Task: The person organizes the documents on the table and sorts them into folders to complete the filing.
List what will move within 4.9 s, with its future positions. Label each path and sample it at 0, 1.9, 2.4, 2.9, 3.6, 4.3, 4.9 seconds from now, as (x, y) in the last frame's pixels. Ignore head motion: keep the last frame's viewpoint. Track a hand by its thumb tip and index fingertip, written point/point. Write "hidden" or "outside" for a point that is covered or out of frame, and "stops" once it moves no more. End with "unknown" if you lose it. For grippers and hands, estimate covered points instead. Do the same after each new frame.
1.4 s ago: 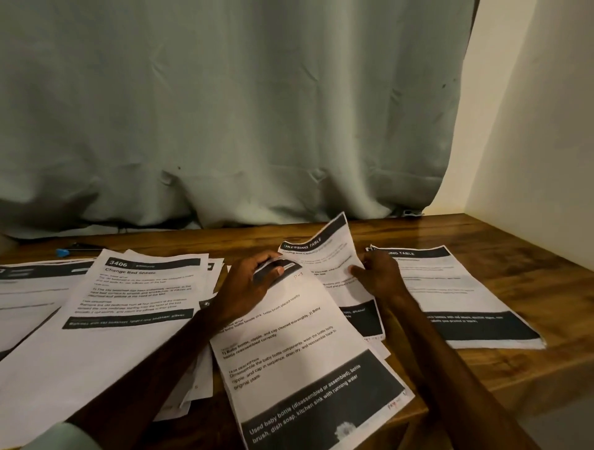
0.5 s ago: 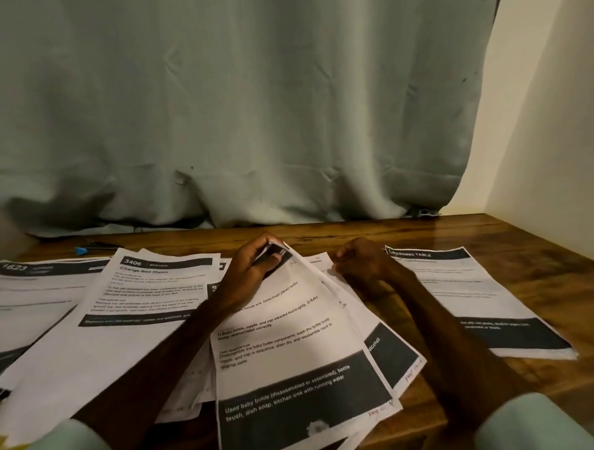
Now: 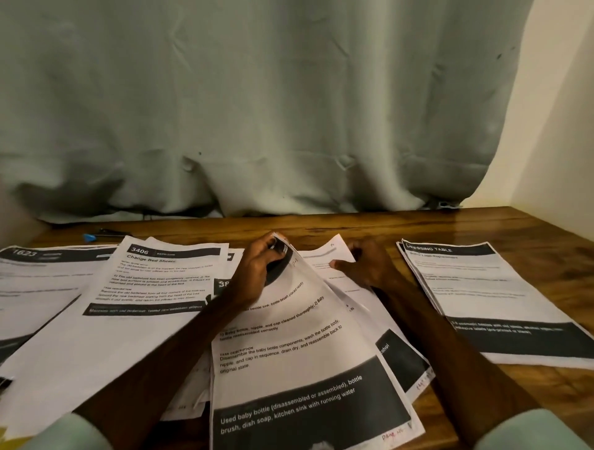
paper stack with 3800 Wash Baby Bottle page: (302, 348) (316, 332) (313, 333) (323, 282) (310, 222) (318, 210) (318, 219)
right hand: (331, 263)/(336, 259) (327, 269)/(324, 263) (316, 277)/(313, 267) (342, 241)/(354, 209) (348, 224)/(347, 211) (353, 213)/(362, 196) (357, 218)/(372, 198)

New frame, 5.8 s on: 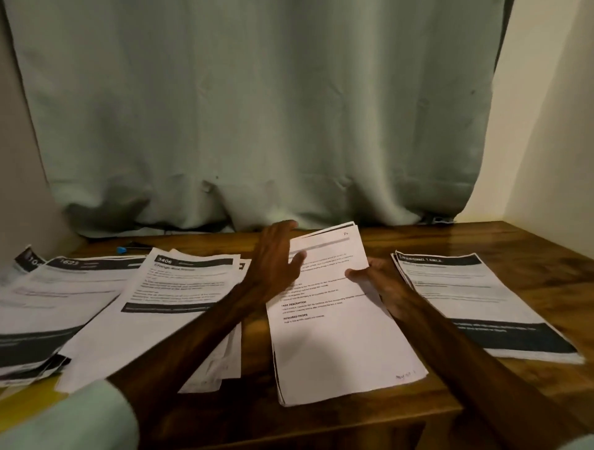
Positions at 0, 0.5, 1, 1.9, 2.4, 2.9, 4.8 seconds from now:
paper stack with 3800 Wash Baby Bottle page: (332, 311) (325, 316) (324, 315) (335, 321) stops
left hand: (305, 251)/(293, 232) (323, 244)/(314, 235) (311, 236)/(313, 227) (327, 254)/(325, 247) (327, 256)/(326, 250) (319, 248)/(312, 240) (315, 246)/(318, 236)
right hand: (348, 277)/(337, 265) (340, 277)/(337, 267) (349, 261)/(344, 261) (361, 253)/(360, 258) (359, 253)/(356, 262) (362, 252)/(355, 266) (347, 263)/(343, 275)

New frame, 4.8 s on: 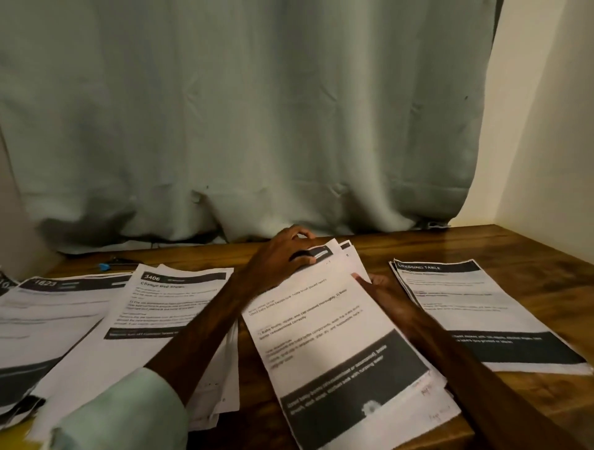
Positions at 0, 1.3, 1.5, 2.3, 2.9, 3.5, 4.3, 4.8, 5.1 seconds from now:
paper stack with 3800 Wash Baby Bottle page: (334, 339) (338, 248) (338, 242) (343, 335) (340, 348) (340, 353) (343, 353) (339, 354) (336, 353)
left hand: (314, 257)/(316, 246) (311, 221)/(303, 213) (308, 204)/(303, 204) (296, 295)/(290, 281) (296, 295)/(268, 258) (302, 292)/(301, 297) (304, 293)/(305, 298) (303, 294)/(300, 275) (301, 286)/(296, 278)
right hand: (348, 275)/(344, 288) (368, 242)/(384, 231) (366, 237)/(379, 226) (358, 303)/(353, 297) (360, 280)/(360, 279) (330, 281)/(327, 284) (349, 287)/(354, 287) (333, 295)/(333, 287) (316, 320)/(316, 316)

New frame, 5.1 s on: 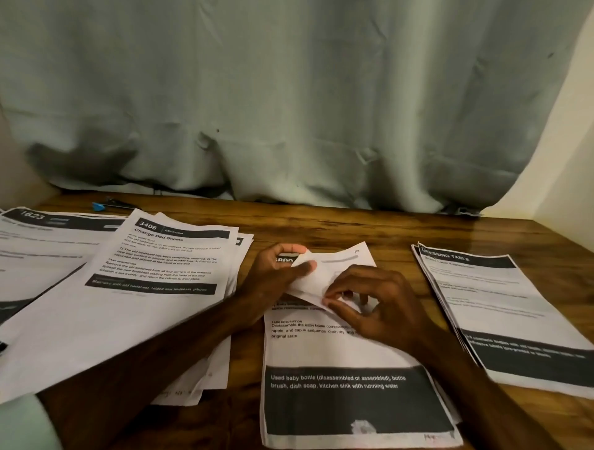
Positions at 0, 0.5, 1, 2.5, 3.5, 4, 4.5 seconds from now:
left hand: (312, 258)/(307, 248) (312, 270)/(312, 256) (298, 241)/(308, 263) (303, 245)/(308, 259) (309, 265)/(303, 253) (310, 265)/(305, 254) (291, 237)/(315, 264)
right hand: (327, 299)/(327, 294) (367, 272)/(375, 268) (333, 294)/(332, 289) (339, 295)/(335, 287) (357, 285)/(365, 286) (368, 269)/(380, 267) (368, 269)/(380, 246)

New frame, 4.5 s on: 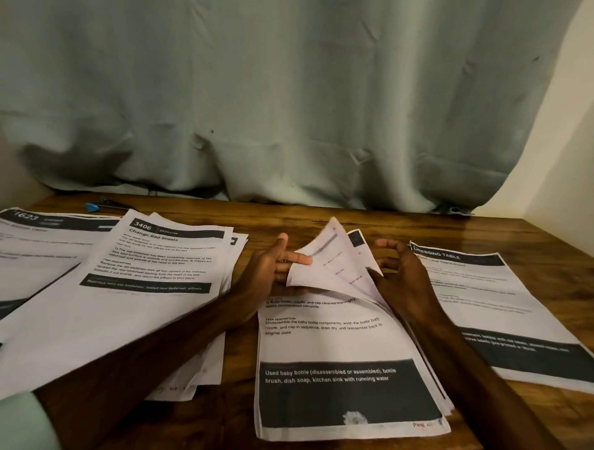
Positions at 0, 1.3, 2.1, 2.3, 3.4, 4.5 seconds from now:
paper stack with 3800 Wash Baby Bottle page: (339, 329) (334, 333) (332, 333) (332, 333) (330, 348) (334, 341)
left hand: (285, 237)/(308, 263) (306, 264)/(305, 265) (297, 257)/(297, 275) (294, 241)/(297, 268) (281, 264)/(286, 262) (292, 256)/(291, 262)
right hand: (360, 268)/(372, 245) (350, 272)/(357, 274) (348, 275)/(344, 278) (345, 281)/(344, 278) (375, 276)/(374, 264) (364, 243)/(357, 260)

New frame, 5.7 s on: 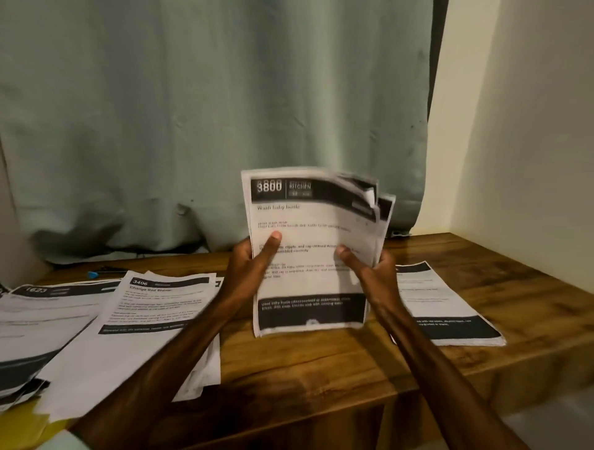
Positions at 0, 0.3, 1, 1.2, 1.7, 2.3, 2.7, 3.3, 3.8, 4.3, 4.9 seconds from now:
paper stack with 3800 Wash Baby Bottle page: (314, 252) (311, 262) (314, 314) (318, 313) (337, 298) (335, 300) (342, 299) stops
paper stack with Dressing Table cover: (438, 302) (438, 302) (438, 302) (422, 299) (423, 287) stops
paper stack with 3406 Change Bed Sheets cover: (139, 334) (139, 334) (139, 334) (139, 334) (139, 334) (139, 334) (139, 334) (153, 337) (150, 332) (183, 249) (197, 272)
left hand: (276, 237)/(280, 236) (281, 250)/(284, 249) (285, 303)/(279, 290) (290, 302)/(283, 289) (308, 291)/(301, 281) (307, 285)/(292, 283) (218, 310)/(209, 303) (168, 327)/(167, 316) (163, 318)/(161, 311) (132, 231)/(130, 228) (167, 232)/(162, 232)
right hand: (340, 248)/(354, 242) (334, 255)/(338, 252) (368, 310)/(380, 292) (380, 314)/(387, 300) (388, 295)/(393, 295) (379, 288)/(381, 288) (249, 324)/(247, 327) (187, 318)/(202, 306) (171, 316)/(178, 305) (227, 248)/(233, 237) (236, 251)/(243, 242)

